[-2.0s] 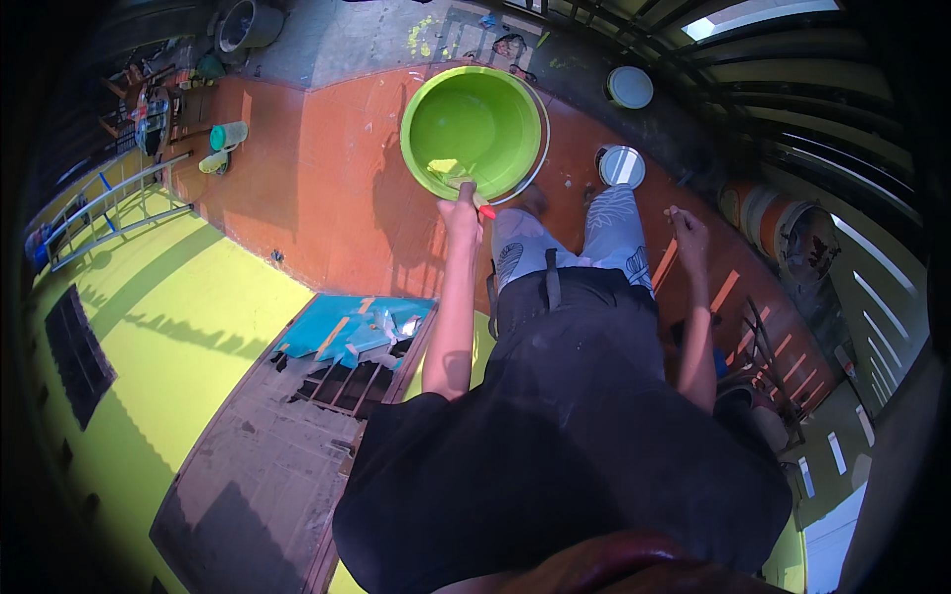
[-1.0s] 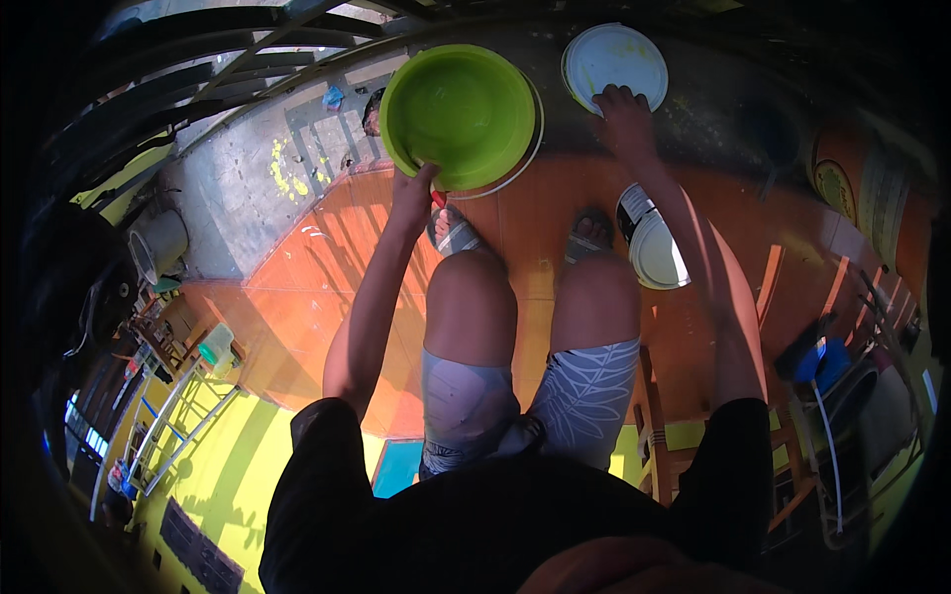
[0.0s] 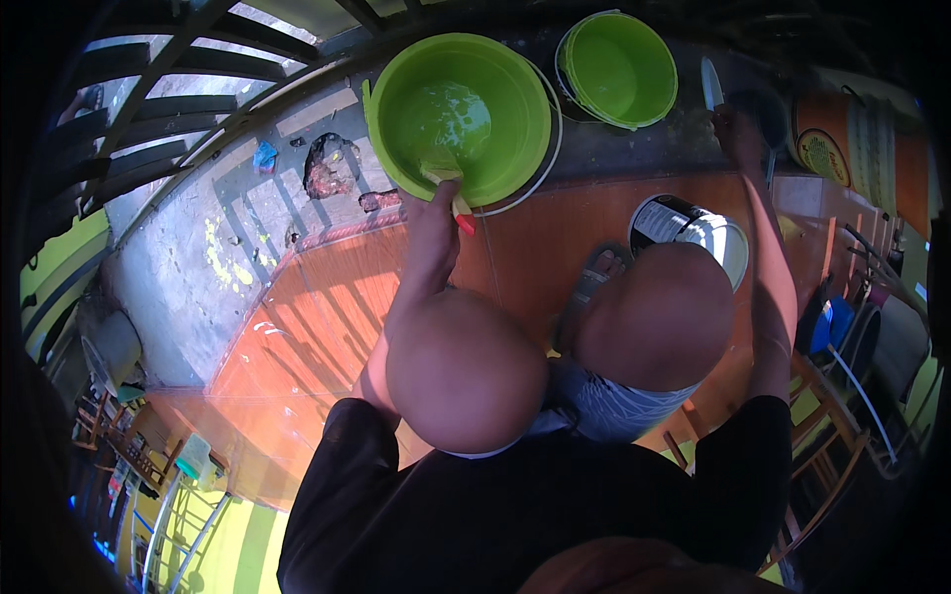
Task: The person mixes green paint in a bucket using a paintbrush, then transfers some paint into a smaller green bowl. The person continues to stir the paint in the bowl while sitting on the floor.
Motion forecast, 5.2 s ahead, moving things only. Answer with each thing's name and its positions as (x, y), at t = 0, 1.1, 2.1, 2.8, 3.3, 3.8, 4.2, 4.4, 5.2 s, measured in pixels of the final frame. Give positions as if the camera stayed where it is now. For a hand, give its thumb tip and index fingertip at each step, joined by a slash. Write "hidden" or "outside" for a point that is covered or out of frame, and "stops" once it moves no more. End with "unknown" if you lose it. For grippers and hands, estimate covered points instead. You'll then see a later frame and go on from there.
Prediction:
paintbrush with red-tipped handle: (449, 187) (530, 114) (574, 93) (644, 57) (600, 64) (666, 64) (574, 77) (519, 98) (542, 75)
round white pail lid: (712, 86) (682, 120) stops
left hand: (451, 179)/(440, 159) (445, 179)/(422, 157) (436, 177)/(409, 153) (438, 188)/(415, 166) (443, 183)/(420, 163) (444, 180)/(415, 158) (450, 177)/(417, 159) (445, 177)/(412, 158) (422, 177)/(398, 150)
right hand: (710, 114)/(721, 114) (569, 129)/(576, 125) (601, 103)/(613, 100) (655, 55)/(671, 75) (600, 57)/(610, 46) (688, 61)/(693, 71) (620, 70)/(620, 82) (559, 94)/(540, 86) (594, 67)/(553, 65)

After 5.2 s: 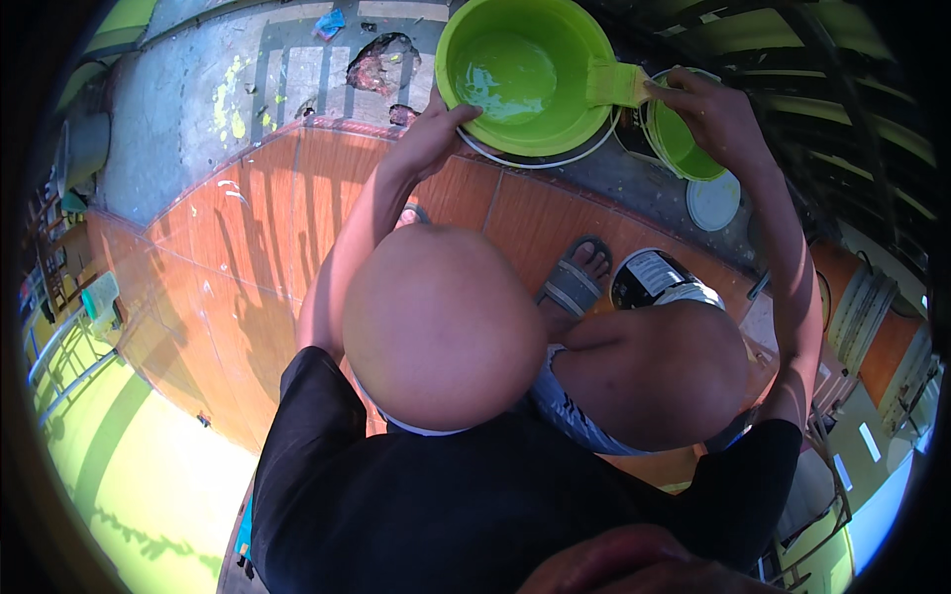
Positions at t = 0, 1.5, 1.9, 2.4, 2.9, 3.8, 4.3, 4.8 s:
paintbrush with red-tipped handle: (636, 86) (715, 110) (686, 121) (697, 119) (718, 123) (653, 104) (611, 91) (643, 99)
right hand: (682, 106)/(651, 83) (744, 117)/(736, 120) (693, 117)/(700, 121) (718, 124)/(713, 127) (751, 134)/(740, 127) (677, 111)/(682, 107) (639, 105)/(646, 123) (667, 97)/(680, 127)

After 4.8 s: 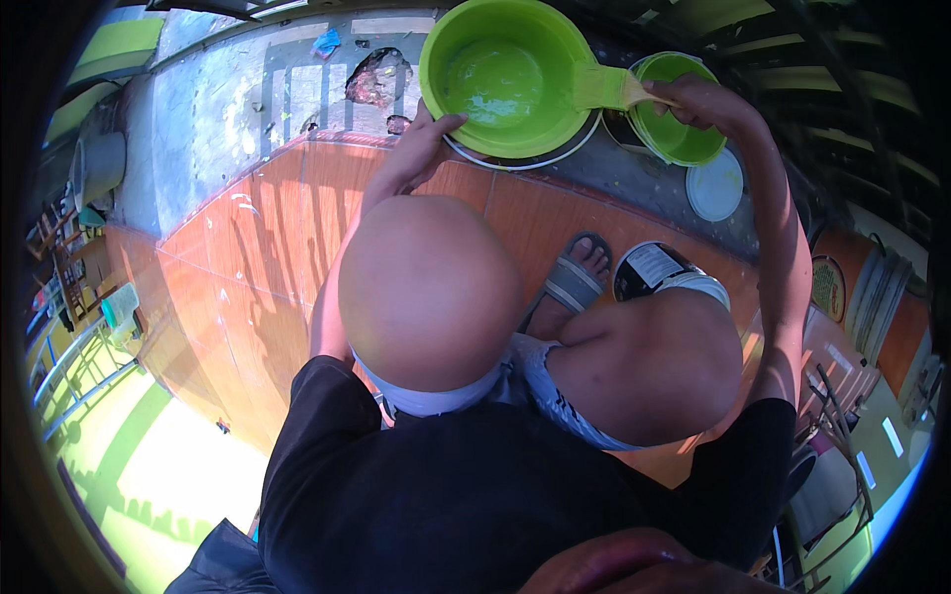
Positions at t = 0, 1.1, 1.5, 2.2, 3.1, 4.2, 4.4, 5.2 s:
paintbrush with red-tipped handle: (624, 89) (680, 108) (660, 88) (640, 81) (619, 77) (624, 83) (636, 85) (613, 67)
right hand: (647, 84)/(665, 113) (697, 118)/(699, 122) (690, 95)/(688, 121) (663, 76)/(682, 92) (652, 89)/(637, 69) (656, 91)/(648, 80) (670, 94)/(661, 82) (646, 80)/(634, 59)

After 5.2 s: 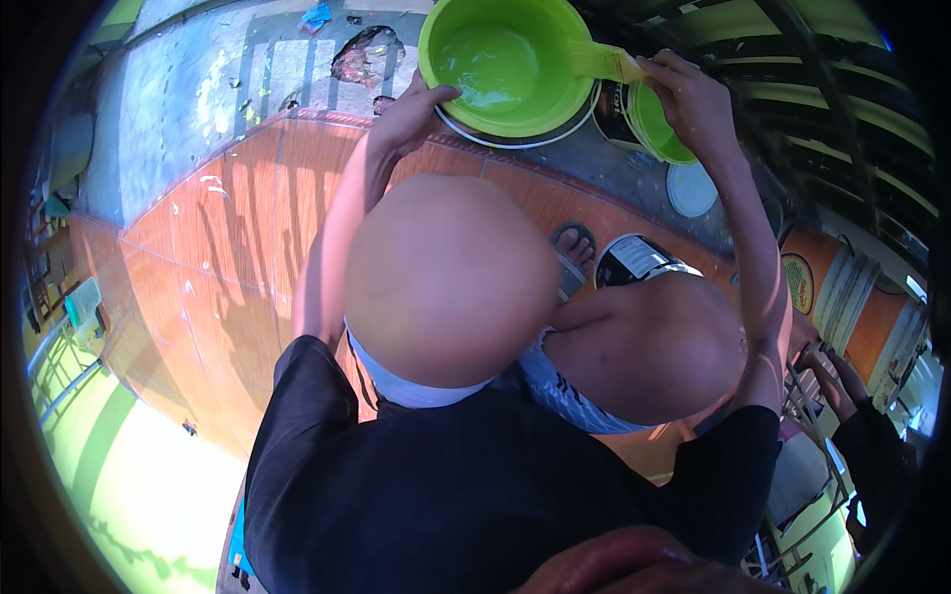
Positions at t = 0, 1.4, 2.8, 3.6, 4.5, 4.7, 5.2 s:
large lime-green bucket: (507, 61) (512, 64) (551, 66) (554, 67) (546, 71) stops
paintbrush with red-tipped handle: (621, 65) (713, 134) (720, 129) (659, 77) (661, 100) (681, 86) (628, 85)
left hand: (457, 92)/(448, 60) (465, 100)/(457, 75) (512, 86)/(488, 62) (516, 88)/(493, 67) (504, 90)/(485, 65) stops
right hand: (652, 81)/(642, 60) (731, 156)/(729, 146) (746, 159)/(737, 161) (697, 104)/(681, 113) (692, 103)/(691, 123) (709, 93)/(706, 119) (656, 99)/(653, 91)

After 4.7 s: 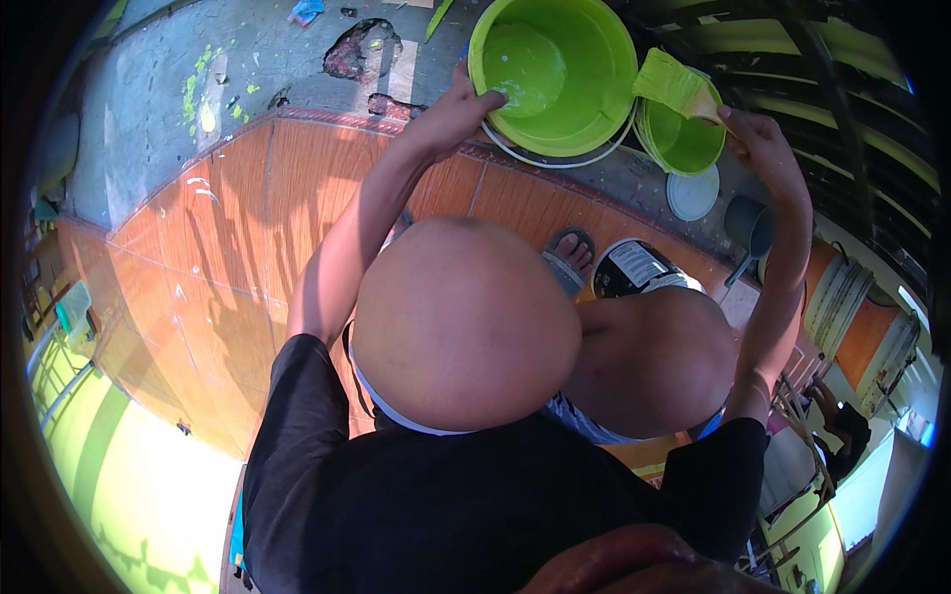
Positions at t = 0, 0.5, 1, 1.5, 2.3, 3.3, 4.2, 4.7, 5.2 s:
large lime-green bucket: (554, 76) (551, 72) (562, 80) (551, 76) (545, 70) (540, 67) (507, 62) stops
paintbrush with red-tipped handle: (692, 98) (638, 94) (657, 116) (678, 110) (667, 100) (666, 106) (590, 101) (495, 93) (406, 98)
left hand: (508, 95)/(487, 67) (507, 93)/(485, 64) (515, 96)/(492, 64) (502, 94)/(482, 62) (495, 85)/(479, 61) (493, 87)/(478, 64) (466, 102)/(463, 91) (473, 110)/(454, 90) (448, 85)/(425, 66)
right hand: (721, 109)/(715, 133) (666, 111)/(662, 100) (681, 132)/(680, 124) (706, 134)/(704, 124) (698, 133)/(695, 107) (692, 140)/(687, 113) (629, 125)/(617, 128) (490, 81)/(502, 73) (407, 103)/(426, 84)

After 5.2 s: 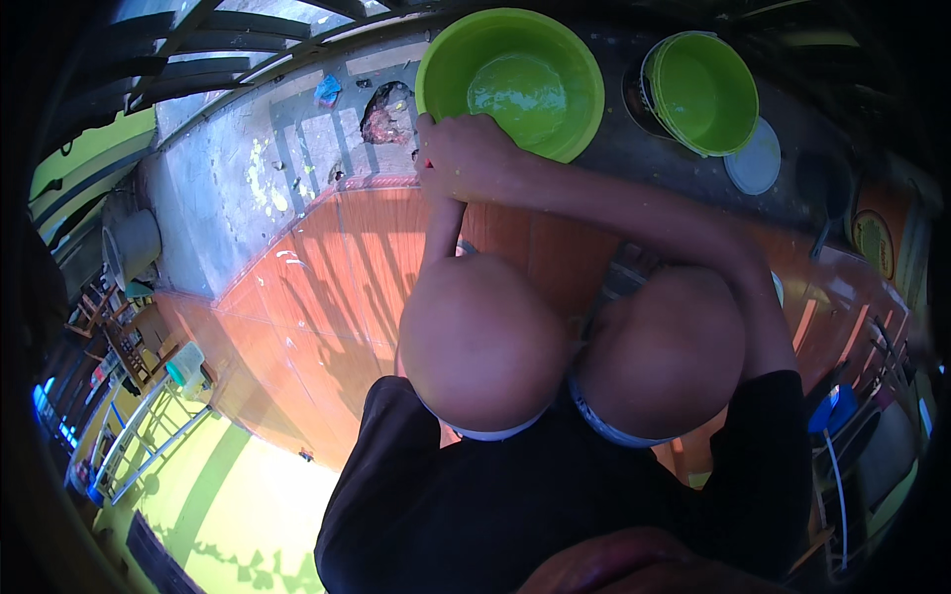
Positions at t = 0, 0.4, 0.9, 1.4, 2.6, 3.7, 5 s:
large lime-green bucket: (510, 91) (502, 97) (328, 245) hidden hidden hidden hidden
paintbrush with red-tipped handle: (429, 160) (448, 143) (261, 349) hidden hidden hidden hidden
left hand: (465, 135)/(441, 121) (449, 132)/(442, 125) (252, 350)/(270, 315) unknown
right hand: (427, 169)/(440, 144) (572, 125)/(560, 106) (714, 530)/(698, 542) outside (569, 585)/(563, 576) outside unknown

